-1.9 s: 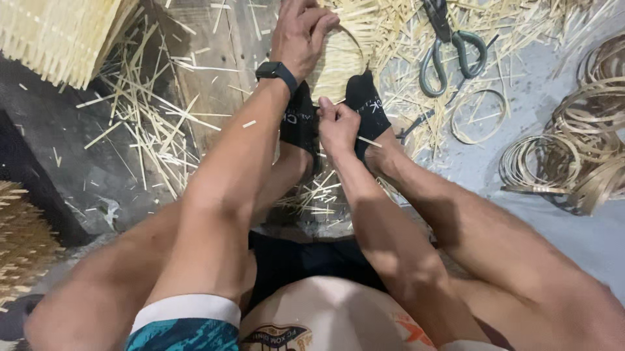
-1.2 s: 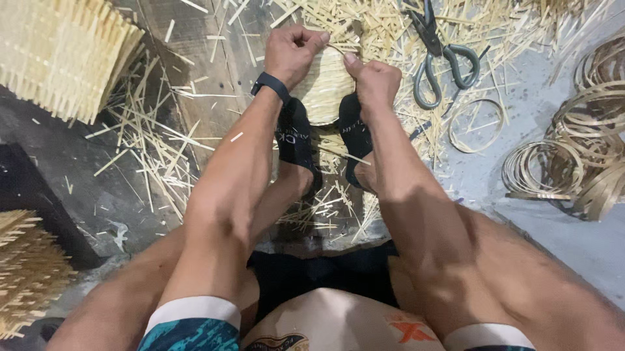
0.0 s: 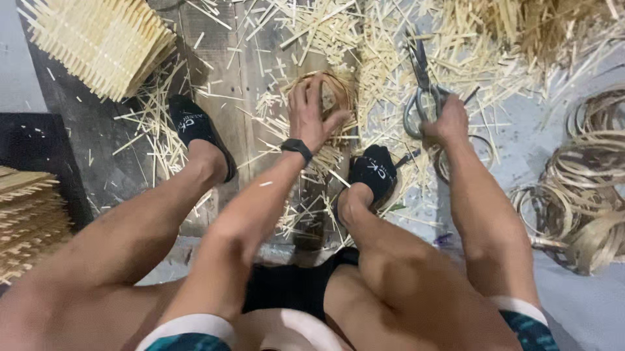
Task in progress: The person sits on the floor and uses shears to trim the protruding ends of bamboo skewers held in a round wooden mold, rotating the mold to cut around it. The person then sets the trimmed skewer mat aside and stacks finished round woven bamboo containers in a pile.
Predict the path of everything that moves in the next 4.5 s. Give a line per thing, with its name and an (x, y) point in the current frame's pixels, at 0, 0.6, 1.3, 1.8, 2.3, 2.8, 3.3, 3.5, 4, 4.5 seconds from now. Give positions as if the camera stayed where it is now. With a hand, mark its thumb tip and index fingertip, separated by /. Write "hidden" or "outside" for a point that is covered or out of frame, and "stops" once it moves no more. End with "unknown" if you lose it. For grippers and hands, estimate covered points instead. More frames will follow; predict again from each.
large metal shears: (425, 88) (413, 111) (374, 135) (384, 121) (386, 110) (381, 103) (382, 103) (389, 103) (382, 102) (377, 103)
round wooden mold: (322, 98) (323, 95) (325, 95) (327, 95) (333, 102) (334, 103) (331, 105) (331, 108) (330, 106) (332, 111)
woven bamboo mat: (320, 90) (326, 89) (326, 89) (327, 87) (331, 94) (332, 95) (328, 98) (329, 99) stops
thin bamboo ring: (321, 98) (322, 93) (323, 94) (326, 94) (332, 102) (332, 102) (329, 105) stops
left hand: (338, 112)/(318, 75) (340, 124)/(321, 78) (331, 119)/(322, 81) (337, 122)/(331, 86) (331, 129)/(345, 95) (335, 126)/(331, 88) (325, 125)/(338, 98) (319, 126)/(341, 106) (340, 131)/(342, 112) (330, 134)/(333, 126)
right hand: (421, 127)/(441, 106) (387, 126)/(386, 132) (352, 143)/(358, 157) (374, 140)/(401, 138) (397, 125)/(416, 117) (390, 121)/(414, 110) (394, 116)/(414, 112) (400, 120)/(421, 113) (393, 120)/(419, 109) (391, 118)/(415, 115)

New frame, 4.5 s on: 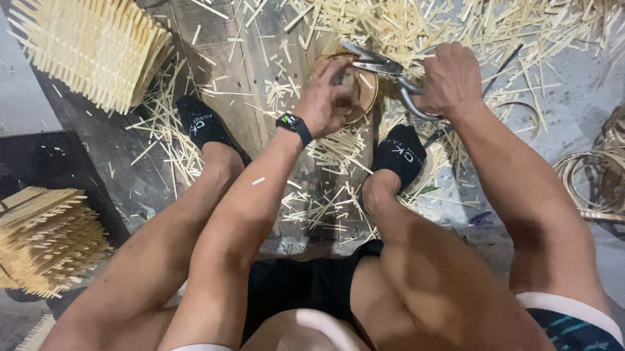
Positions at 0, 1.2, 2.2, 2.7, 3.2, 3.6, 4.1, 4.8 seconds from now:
large metal shears: (398, 71) (412, 74) (425, 62) (462, 55) (457, 47) stops
round wooden mold: (349, 88) (348, 86) (347, 85) (348, 92) (356, 101) (358, 97) (355, 102) (352, 117)
woven bamboo mat: (347, 80) hidden hidden hidden hidden hidden hidden (348, 103)
thin bamboo ring: (347, 87) (348, 86) (346, 84) (348, 91) (355, 100) (358, 98) (355, 102) (350, 109)
left hand: (349, 114)/(352, 105) (335, 105)/(346, 74) (356, 115)/(358, 80) (331, 73)/(318, 58) (336, 80)/(330, 79) (333, 77)/(331, 75) (332, 115)/(337, 115) (323, 123)/(320, 100)
right hand: (415, 87)/(444, 79) (417, 95)/(455, 69) (421, 92)/(463, 78) (450, 84)/(479, 66) (375, 79)/(380, 79) (381, 94)/(381, 93) (381, 106)/(385, 110) (380, 103)/(378, 92)

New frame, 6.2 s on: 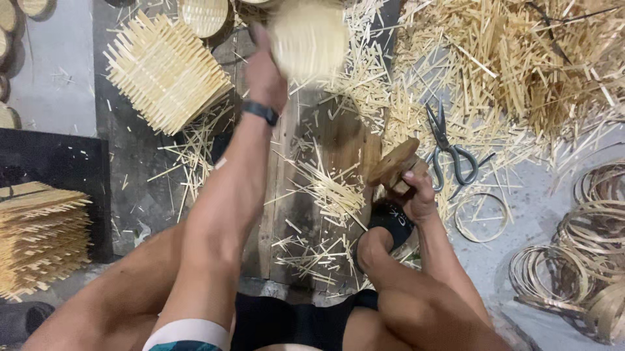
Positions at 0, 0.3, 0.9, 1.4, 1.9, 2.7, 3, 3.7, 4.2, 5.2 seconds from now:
round wooden mold: (395, 166) (376, 162) (344, 160) (347, 159) hidden hidden hidden hidden hidden hidden
woven bamboo mat: (164, 74) (164, 74) (162, 69) (181, 64) (348, 162) (351, 184) stops
thin bamboo ring: (481, 216) (481, 216) (481, 216) (481, 216) (481, 216) (489, 235) (498, 224) (415, 194) (339, 167) (342, 171)
left hand: (260, 35)/(291, 46) (338, 125)/(336, 134) (229, 101)/(198, 64) (198, 79)/(197, 66) (326, 165)/(308, 147) (292, 150)/(271, 131) (374, 174)/(380, 158) (310, 117)/(328, 158) (321, 101)/(318, 117) (319, 155)/(317, 149)
right hand: (407, 176)/(397, 162) (384, 173)/(377, 162) (360, 164)/(358, 161) (385, 152)/(382, 153) (370, 169)/(376, 168) (458, 252)/(465, 247) (474, 220)/(478, 211) (314, 171)/(326, 164) (391, 111)/(385, 137) (378, 161)/(383, 157)

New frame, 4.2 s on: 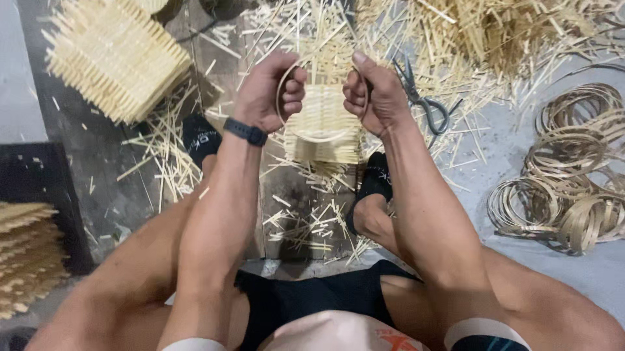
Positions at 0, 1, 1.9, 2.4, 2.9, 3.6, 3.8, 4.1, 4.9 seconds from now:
thin bamboo ring: (320, 98) (323, 124) (322, 127) (323, 129) (326, 126) (326, 123) (326, 123) (320, 120) (318, 120)
left hand: (289, 54)/(289, 72) (294, 121)/(292, 116) (297, 122)/(292, 116) (322, 102)/(322, 91) (332, 98)/(332, 95) (332, 95)/(328, 99) (337, 91)/(323, 84) (302, 103)/(293, 97) (299, 101)/(300, 117)
right hand: (361, 54)/(358, 84) (354, 118)/(358, 113) (354, 124)/(357, 124) (343, 141)/(343, 151) (320, 152)/(318, 164) (348, 113)/(351, 126) (352, 101)/(354, 108) (307, 96)/(320, 101) (300, 94)/(321, 102)

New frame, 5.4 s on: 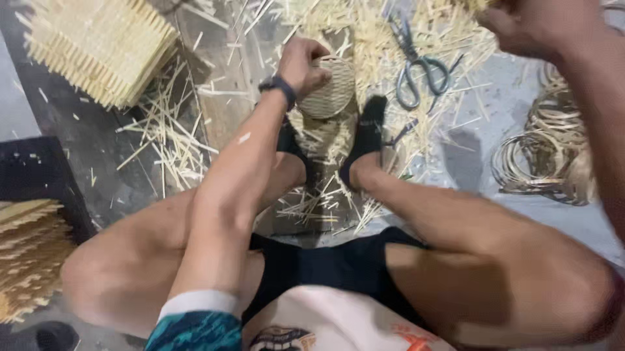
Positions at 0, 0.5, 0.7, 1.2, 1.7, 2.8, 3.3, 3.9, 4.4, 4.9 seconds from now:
large metal shears: (414, 60) (410, 59) (410, 67) (393, 89) (382, 79) (382, 75) (367, 69) (377, 71) (386, 62) (372, 68)
woven bamboo mat: (326, 88) (328, 81) (327, 76) (332, 77) (334, 77) (330, 68) (332, 67) (327, 66) (325, 61) (330, 71)
left hand: (326, 74)/(325, 54) (320, 111)/(309, 89) (343, 97)/(330, 76) (335, 106)/(322, 70) (338, 105)/(322, 71) (328, 99)/(328, 69) (342, 92)/(325, 68) (340, 97)/(321, 65) (334, 95)/(315, 61) (330, 105)/(332, 69)
right hand: (489, 22)/(501, 14) (405, 97)/(428, 73) (414, 97)/(425, 80) (385, 110)/(403, 101) (395, 91)/(406, 81) (392, 92)/(405, 80) (383, 91)/(400, 79) (394, 85)/(403, 77) (386, 87)/(410, 71) (380, 87)/(399, 75)

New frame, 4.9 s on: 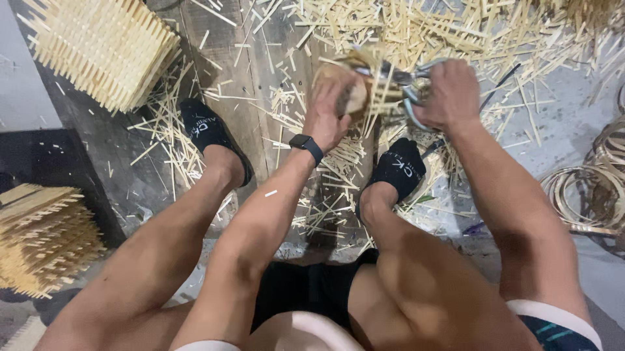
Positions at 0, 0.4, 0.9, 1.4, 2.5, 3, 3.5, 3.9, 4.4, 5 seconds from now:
large metal shears: (402, 78) (398, 80) (476, 61) stops
round wooden mold: (344, 92) (342, 93) (340, 97) (350, 121) (339, 111) (350, 119) (358, 113) (365, 103) (380, 101) (372, 86)
thin bamboo ring: (343, 92) (342, 91) (341, 95) (351, 112) (339, 110) (349, 111) (357, 105) (361, 95) (337, 88) hidden
left hand: (347, 117)/(352, 77) (353, 122)/(359, 91) (330, 75)/(321, 61) (349, 89)/(350, 78) (316, 120)/(325, 124) (327, 116)/(327, 98) (350, 103)/(347, 84) (352, 79)/(351, 67) (320, 44)/(322, 48) outside
right hand: (413, 94)/(437, 81) (411, 98)/(438, 76) (456, 92)/(500, 77) (375, 107)/(384, 112) (366, 117)/(368, 123) (365, 117)/(367, 82) (371, 108)/(389, 70) (350, 122)/(367, 109) (386, 111)/(383, 97) (383, 109)/(381, 85)

